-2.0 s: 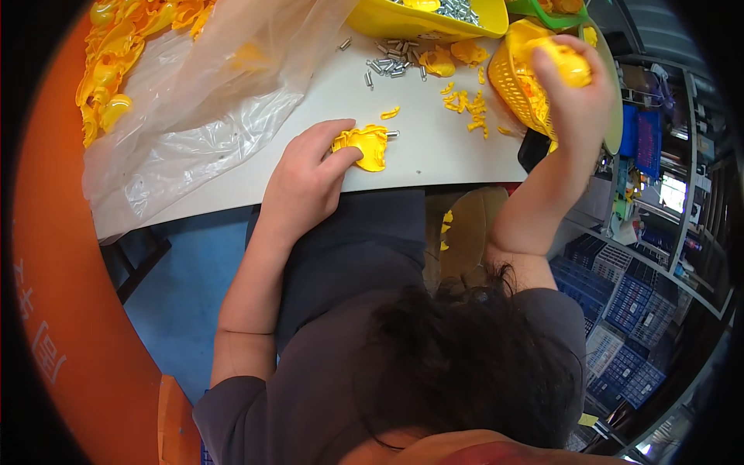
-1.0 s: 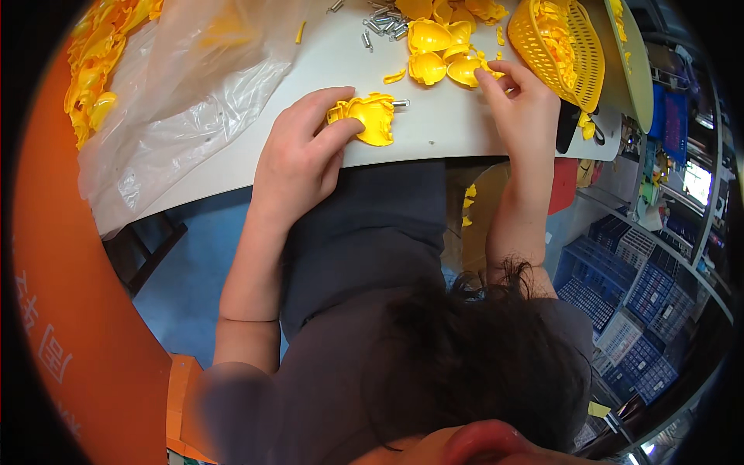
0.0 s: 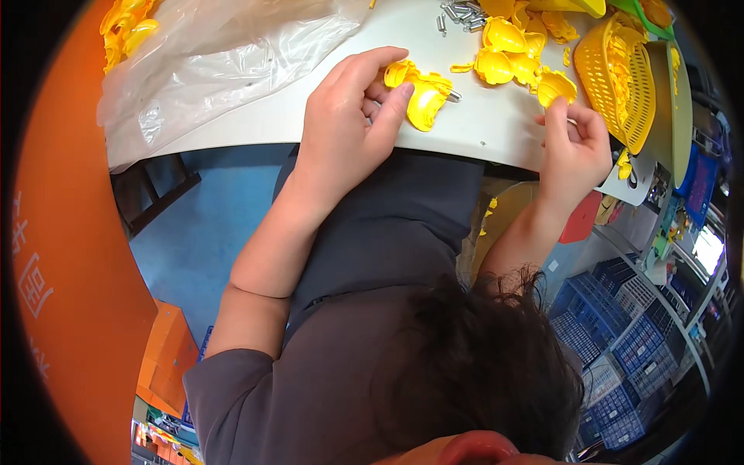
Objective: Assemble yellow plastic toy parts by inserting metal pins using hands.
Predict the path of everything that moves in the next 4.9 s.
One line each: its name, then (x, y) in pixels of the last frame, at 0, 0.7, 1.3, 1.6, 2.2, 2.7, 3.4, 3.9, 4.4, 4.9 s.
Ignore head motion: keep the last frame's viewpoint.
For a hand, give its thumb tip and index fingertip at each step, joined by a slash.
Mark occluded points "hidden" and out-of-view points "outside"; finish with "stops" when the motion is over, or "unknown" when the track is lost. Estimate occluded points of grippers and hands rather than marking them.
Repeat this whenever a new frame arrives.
small curved yellow shell: (556, 88) (440, 76) (437, 77) (435, 81) (437, 78) (434, 78) (450, 80) (440, 83) stops
left hand: (409, 91)/(402, 60) (405, 66)/(411, 64) (404, 64)/(408, 62) (403, 63)/(409, 61) (403, 65)/(406, 62) (400, 68)/(405, 64) (405, 72)/(405, 69) (416, 53)/(418, 53) (407, 63)/(408, 65) (400, 69)/(405, 67)
right hand: (545, 99)/(551, 101) (455, 80)/(461, 74) (454, 82)/(466, 79) (445, 87)/(458, 86) (448, 88)/(461, 83) (447, 91)/(456, 89) (450, 88)/(463, 85) (447, 91)/(461, 88) (439, 90)/(461, 86) (435, 94)/(459, 86)

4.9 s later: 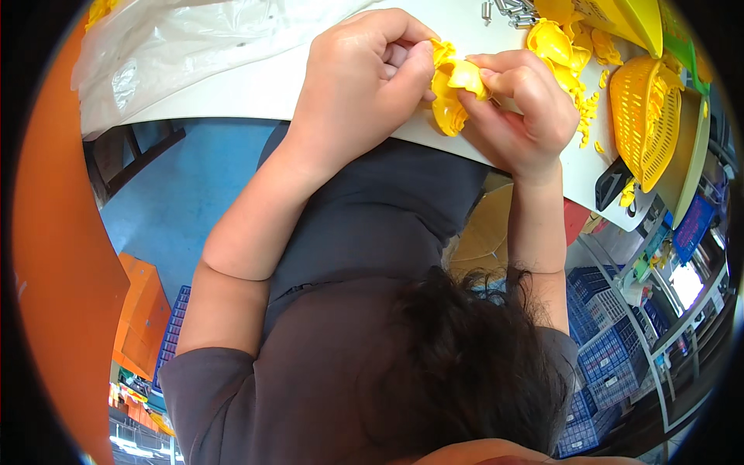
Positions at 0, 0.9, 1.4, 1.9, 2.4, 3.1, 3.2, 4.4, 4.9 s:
yellow toy body shell with metal pin: (448, 95) (454, 88) (473, 83) (471, 80) (468, 86) (469, 89) (472, 89) (484, 94) (464, 96)
small curved yellow shell: (467, 78) (475, 61) (489, 53) (486, 53) (482, 60) (494, 69) (492, 65) (499, 69) (474, 65)
left hand: (427, 50)/(433, 48) (433, 42)/(436, 37) (448, 40)/(448, 44) (449, 39)/(449, 43) (450, 40)/(448, 44) (462, 32)/(458, 33) (467, 37)/(463, 38) (470, 67)/(471, 35) (440, 77)/(443, 41)
right hand: (460, 86)/(492, 84) (481, 64)/(485, 48) (499, 56)/(497, 36) (496, 60)/(499, 45) (495, 70)/(502, 59) (497, 75)/(495, 44) (498, 75)/(495, 49) (522, 85)/(522, 47) (512, 113)/(519, 106)

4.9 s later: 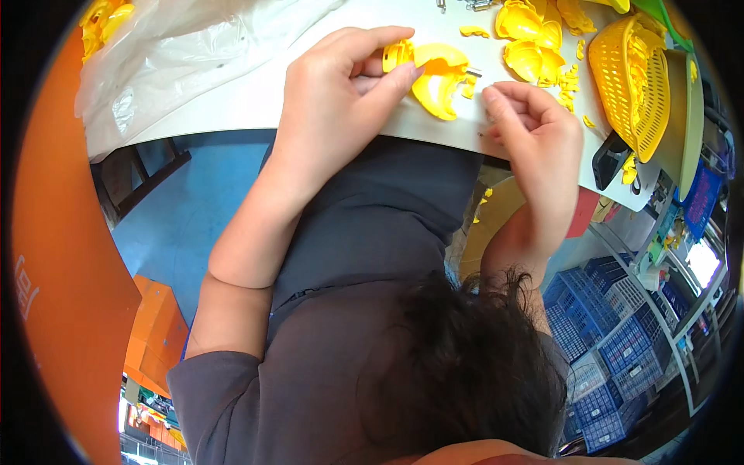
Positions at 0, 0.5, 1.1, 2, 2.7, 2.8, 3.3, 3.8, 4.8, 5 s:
yellow toy body shell with metal pin: (434, 86) (421, 95) (409, 82) (411, 82) (409, 81) (409, 81) (411, 83) (415, 73) (401, 78) (389, 79)
small curved yellow shell: (439, 55) (430, 71) (410, 55) (408, 53) (412, 55) (412, 56) (415, 59) (409, 44) (375, 84) (364, 87)
tiny yellow plastic insert: (468, 87) (479, 78) (483, 89) (473, 91) (439, 63) (440, 65) (439, 67) hidden hidden hidden
left hand: (408, 72)/(406, 37) (395, 99)/(400, 53) (384, 91)/(376, 49) (391, 97)/(377, 58) (398, 100)/(383, 65) (402, 102)/(383, 68) (405, 105)/(384, 73) (396, 102)/(378, 64) (351, 39)/(422, 42) (339, 43)/(405, 42)
right hand: (488, 97)/(497, 90) (472, 95)/(491, 85) (480, 94)/(498, 83) (485, 97)/(489, 85) (440, 78)/(449, 76) (441, 78)/(453, 77) (444, 79)/(457, 84) (481, 93)/(496, 58) (637, 78)/(651, 72) (629, 68)/(641, 70)

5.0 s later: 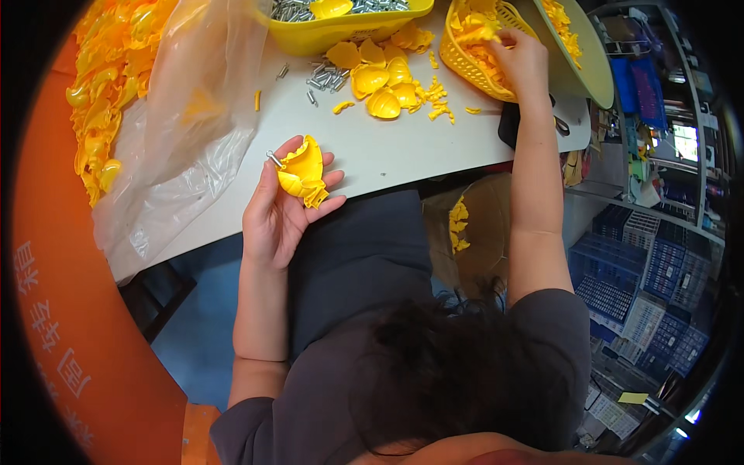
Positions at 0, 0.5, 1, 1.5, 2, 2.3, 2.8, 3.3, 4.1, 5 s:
yellow toy body shell with metal pin: (303, 171) (294, 175) (262, 182) (274, 182) (286, 182) (298, 183) (308, 183) (327, 184) (332, 178) (338, 180)
small curved yellow shell: (291, 184) (285, 189) (256, 196) (274, 198) hidden hidden hidden hidden hidden hidden
yellow toy cover shell: (479, 35) (384, 107) (331, 155) (331, 152) (307, 184) (312, 182) (320, 182) (336, 189) (341, 174) (342, 185)
left hand: (262, 162)/(303, 140) (252, 172)/(287, 142) (218, 185)/(253, 150) (240, 187)/(261, 149) (279, 194)/(272, 149) (298, 197)/(288, 151) (321, 201)/(294, 154) (364, 207)/(300, 151) (313, 186)/(315, 151) (369, 202)/(314, 156)
right hand: (486, 39)/(499, 32) (400, 121)/(415, 126) (353, 174)/(349, 122) (336, 168)/(324, 134) (318, 206)/(295, 157) (326, 209)/(303, 160) (330, 220)/(307, 134) (340, 214)/(324, 132) (360, 198)/(331, 133) (345, 206)/(350, 107)

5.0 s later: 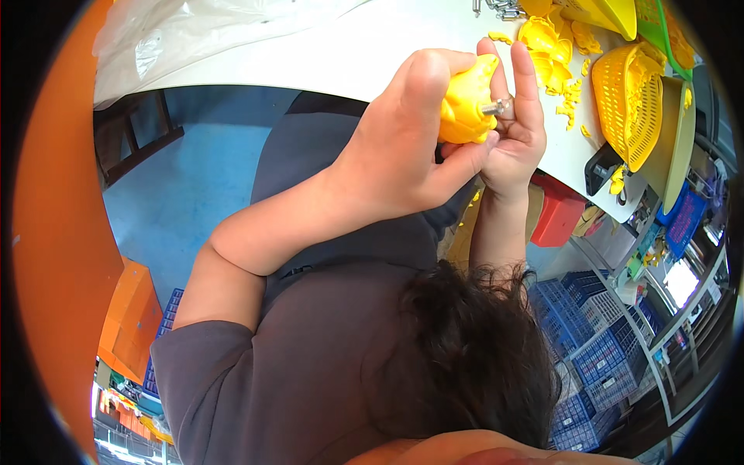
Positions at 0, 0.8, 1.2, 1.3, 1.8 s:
yellow toy body shell with metal pin: (467, 102) (470, 121) (489, 85) (490, 82) (487, 78)
yellow toy cover shell: (471, 110) (467, 125) (494, 93) (495, 90) (494, 84)
left hand: (487, 149)/(483, 60) (460, 148)/(497, 91) (472, 131)/(507, 38) (455, 125)/(515, 52) (455, 108)/(508, 50)
right hand: (452, 133)/(516, 44) (500, 112)/(494, 83) (535, 83)/(510, 45) (531, 75)/(505, 45) (534, 76)/(495, 40)

